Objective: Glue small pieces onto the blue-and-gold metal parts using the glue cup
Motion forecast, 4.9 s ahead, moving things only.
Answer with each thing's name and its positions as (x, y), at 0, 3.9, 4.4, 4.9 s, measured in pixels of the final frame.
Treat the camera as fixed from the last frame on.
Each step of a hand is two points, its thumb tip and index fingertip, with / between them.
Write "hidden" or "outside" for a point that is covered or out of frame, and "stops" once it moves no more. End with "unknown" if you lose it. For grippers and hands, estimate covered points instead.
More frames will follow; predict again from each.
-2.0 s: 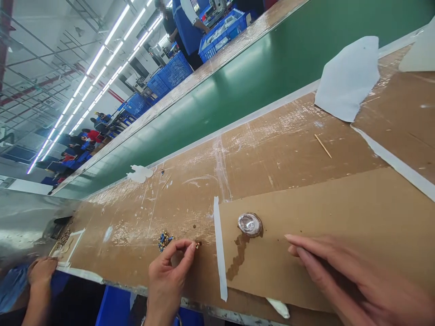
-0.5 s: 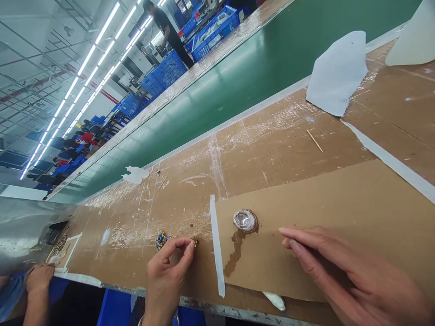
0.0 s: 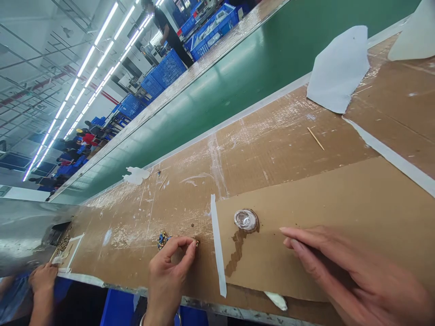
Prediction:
blue-and-gold metal part: (196, 242) (222, 159) stops
left hand: (195, 244)/(192, 246) (174, 227)/(182, 220) (176, 225)/(183, 221) (191, 231)/(197, 234)

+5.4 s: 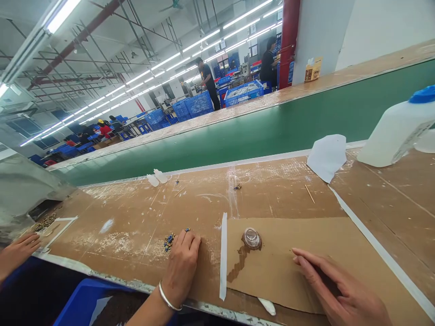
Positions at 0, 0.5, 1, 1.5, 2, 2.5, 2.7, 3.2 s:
blue-and-gold metal part: (187, 230) (189, 228) (184, 230) (182, 222) (191, 227) (223, 230) (241, 228) (251, 227)
left hand: (193, 245)/(200, 242) (185, 231)/(190, 229) (183, 228)/(184, 226) (186, 227)/(187, 224) (191, 226)/(189, 227) (221, 235)/(216, 233) (241, 233)/(234, 232) (253, 228)/(244, 229)
right hand: (302, 266)/(295, 253) (303, 268)/(298, 254) (305, 266)/(296, 256) (301, 266)/(296, 254) (304, 264)/(296, 253) (306, 264)/(299, 252) (310, 263)/(302, 254) (314, 263)/(305, 252)

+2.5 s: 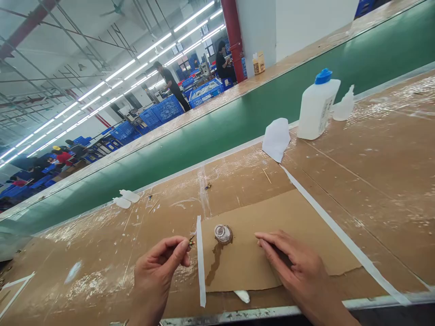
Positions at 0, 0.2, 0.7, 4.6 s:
blue-and-gold metal part: (192, 237) (207, 230) (218, 225) (176, 252)
left hand: (187, 244)/(186, 243) (205, 236)/(202, 236) (219, 227)/(214, 229) (175, 252)/(172, 256)

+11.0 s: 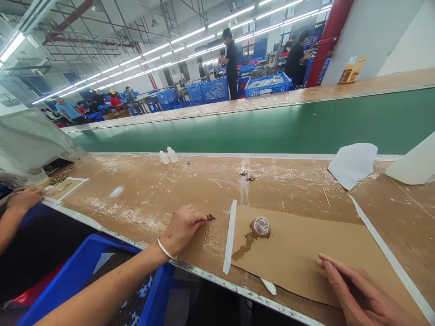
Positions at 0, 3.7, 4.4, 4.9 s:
blue-and-gold metal part: hidden (151, 196) (183, 200) (254, 216)
left hand: (204, 221)/(208, 223) (147, 198)/(150, 198) (180, 202)/(181, 200) (250, 217)/(253, 218)

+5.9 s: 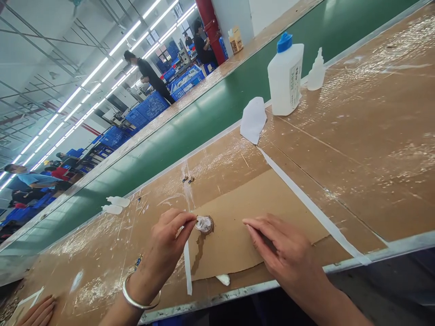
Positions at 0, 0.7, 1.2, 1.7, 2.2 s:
blue-and-gold metal part: (198, 220) (199, 219) (185, 222) (158, 281) (154, 282)
left hand: (194, 222)/(196, 221) (196, 220)/(198, 220) (181, 228)/(183, 226) (153, 286)/(152, 285) (152, 289)/(150, 287)
right hand: (254, 231)/(245, 224) (254, 230)/(246, 224) (256, 230)/(247, 223) (257, 241)/(250, 225) (172, 293)/(173, 301)

